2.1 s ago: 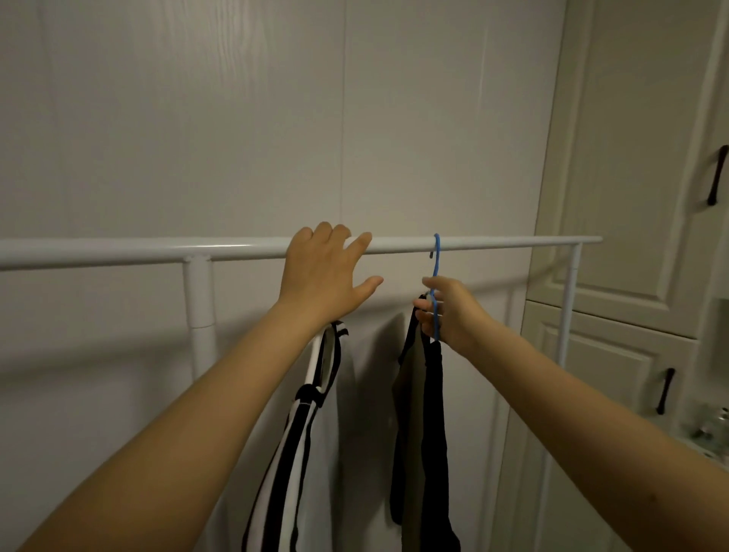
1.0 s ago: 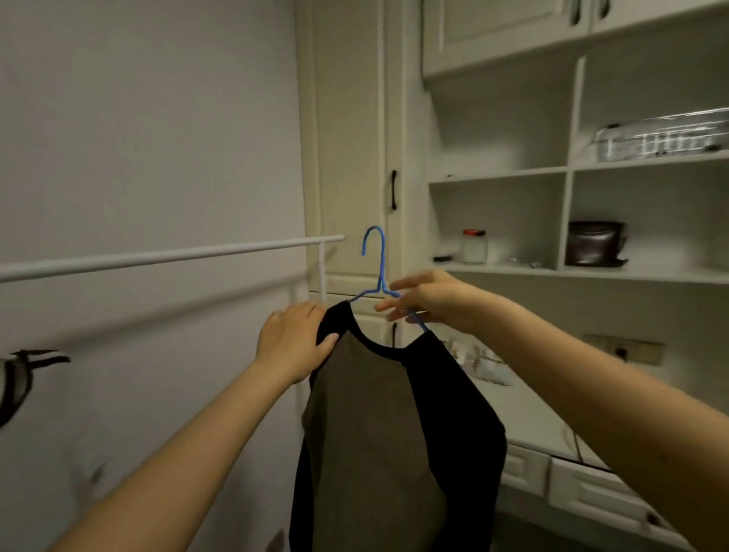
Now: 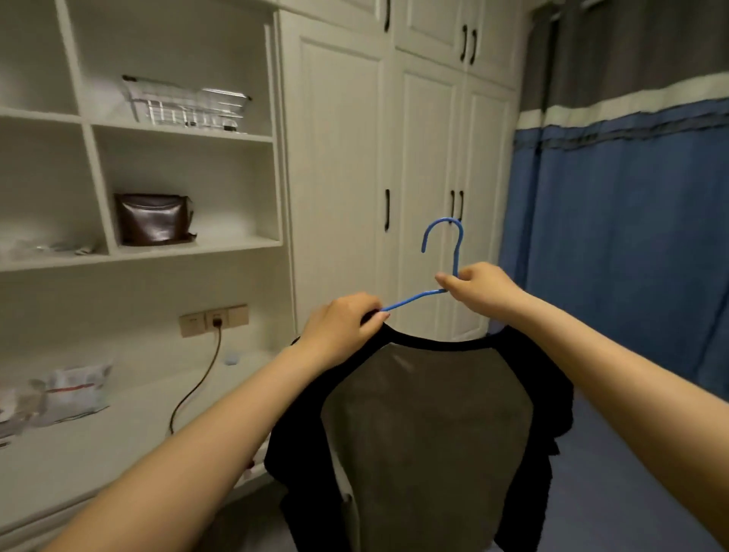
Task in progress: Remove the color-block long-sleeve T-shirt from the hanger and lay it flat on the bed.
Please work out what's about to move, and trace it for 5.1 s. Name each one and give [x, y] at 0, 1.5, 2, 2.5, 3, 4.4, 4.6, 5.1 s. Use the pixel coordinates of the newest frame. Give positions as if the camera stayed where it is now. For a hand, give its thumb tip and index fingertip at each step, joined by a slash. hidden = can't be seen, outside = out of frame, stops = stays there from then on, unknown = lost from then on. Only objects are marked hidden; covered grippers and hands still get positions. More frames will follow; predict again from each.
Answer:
black and khaki long-sleeve T-shirt: [427, 450] [470, 412] [416, 394] [376, 381] [378, 377] [441, 386] [462, 392] [507, 461]
blue plastic hanger: [444, 298] [566, 301] [498, 279] [459, 417] [433, 448] stops
left hand: [383, 309]/[377, 318] [441, 295]/[443, 298] [431, 306]/[425, 314] [390, 279]/[387, 287] [390, 277]/[388, 283] [456, 254]/[462, 260] [480, 252]/[486, 257] [523, 251]/[533, 261]
right hand: [435, 272]/[458, 300] [591, 301]/[592, 306] [533, 276]/[525, 285] [475, 359]/[470, 377] [437, 354]/[439, 357] [504, 365]/[508, 346] [491, 347]/[490, 324] [575, 478]/[577, 480]

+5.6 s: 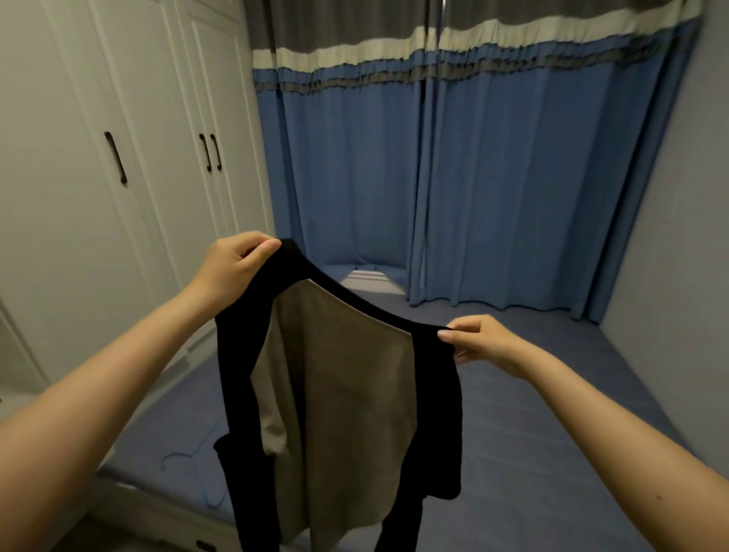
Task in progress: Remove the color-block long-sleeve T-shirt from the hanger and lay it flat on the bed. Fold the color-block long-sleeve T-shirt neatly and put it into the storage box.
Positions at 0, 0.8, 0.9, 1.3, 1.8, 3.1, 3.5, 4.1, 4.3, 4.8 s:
black and khaki long-sleeve T-shirt: [342, 404] [369, 360] [367, 350] [386, 353] [416, 377] [422, 415] [422, 422] [419, 426] [420, 426] [421, 433]
left hand: [274, 239]/[284, 244] [316, 287]/[319, 289] [313, 285]/[319, 287] [348, 285]/[349, 297] [381, 341]/[382, 342] [386, 431]/[392, 417] [386, 434]/[391, 427] [365, 447]/[365, 452] [367, 453]/[367, 455] [439, 484]/[442, 473]
right hand: [436, 336]/[435, 344] [474, 315]/[470, 303] [471, 308]/[468, 298] [465, 301]/[469, 299] [470, 351]/[469, 346] [459, 449]/[454, 443] [460, 463]/[460, 460] [469, 488]/[467, 485] [470, 484]/[467, 477] [474, 501]/[488, 504]

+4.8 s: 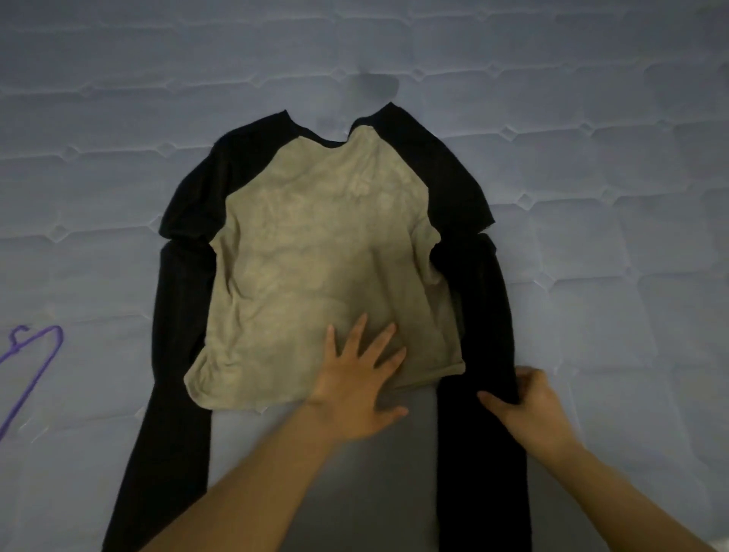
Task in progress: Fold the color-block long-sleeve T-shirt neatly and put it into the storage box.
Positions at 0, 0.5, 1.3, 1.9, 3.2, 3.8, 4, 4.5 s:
black and khaki long-sleeve T-shirt: [330, 271] [335, 273] [352, 256] [374, 227] [301, 264] [273, 298] [268, 307] [162, 294]
left hand: [404, 409]/[398, 353] [435, 407]/[437, 343] [498, 312]/[480, 268] [378, 171]/[398, 170] [120, 268]/[118, 255] outside outside outside
right hand: [477, 398]/[501, 384] [629, 296]/[632, 294] [640, 320]/[648, 325] [506, 99]/[525, 97] [297, 275]/[307, 241] outside/[156, 523] [147, 531]/[144, 502] outside

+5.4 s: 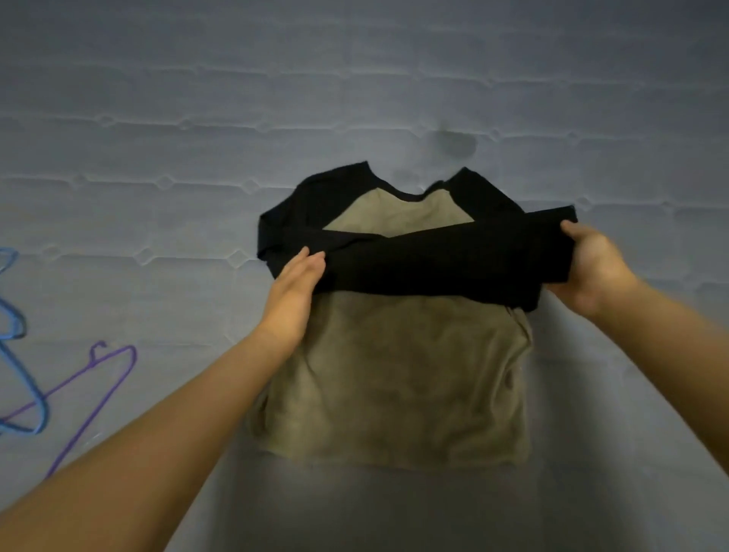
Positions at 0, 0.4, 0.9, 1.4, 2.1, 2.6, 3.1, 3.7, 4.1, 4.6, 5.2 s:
black and khaki long-sleeve T-shirt: [404, 319] [406, 322] [404, 317] [404, 322] [395, 406] [396, 409] [397, 403] [393, 421] [393, 477] [395, 487] [398, 497]
left hand: [317, 254]/[322, 244] [356, 278]/[343, 244] [317, 277]/[303, 247] [268, 374]/[269, 378] [237, 504]/[236, 520] [255, 322]/[249, 300] [291, 297]/[275, 253] [258, 320]/[265, 315] [207, 518]/[232, 498] outside/[284, 551] outside
right hand: [557, 223]/[542, 228] [536, 269]/[577, 236] [510, 306]/[538, 272] [512, 395]/[516, 409] [540, 499]/[548, 520] [500, 337]/[538, 304] [453, 325]/[482, 252] [494, 346]/[508, 346] [561, 491]/[527, 477] outside/[490, 532] outside

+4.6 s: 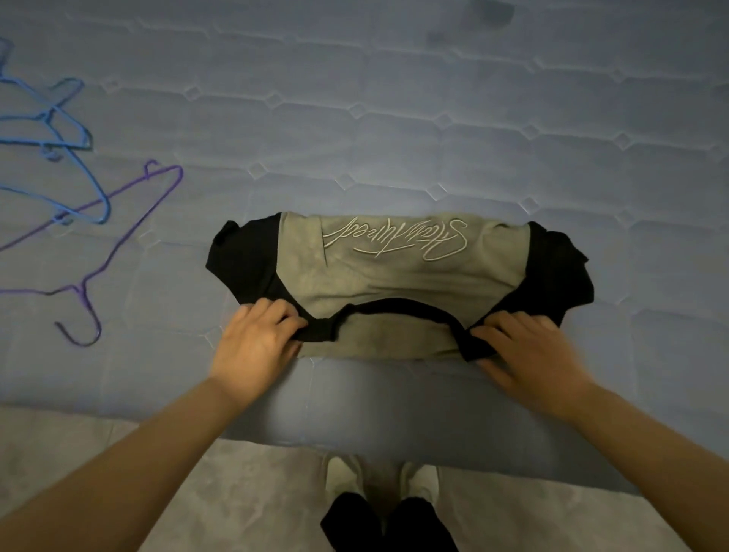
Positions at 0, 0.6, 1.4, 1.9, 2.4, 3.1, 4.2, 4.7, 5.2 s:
black and khaki long-sleeve T-shirt: [399, 285] [400, 294] [396, 293] [398, 290] [412, 296] [449, 150] [392, 264] [402, 254] [380, 218]
left hand: [292, 344]/[299, 324] [299, 375]/[296, 364] [315, 281]/[264, 236] [328, 225]/[299, 192] [416, 258]/[400, 226] [414, 52]/[412, 46] [357, 235]/[332, 227] [384, 194]/[351, 203] [365, 193]/[342, 190]
right hand: [481, 354]/[479, 335] [492, 375]/[501, 377] [454, 281]/[481, 235] [444, 305]/[452, 314] [398, 335]/[400, 351] [536, 152]/[519, 175] [439, 249]/[465, 229] [455, 225]/[477, 216] [400, 181]/[420, 192]

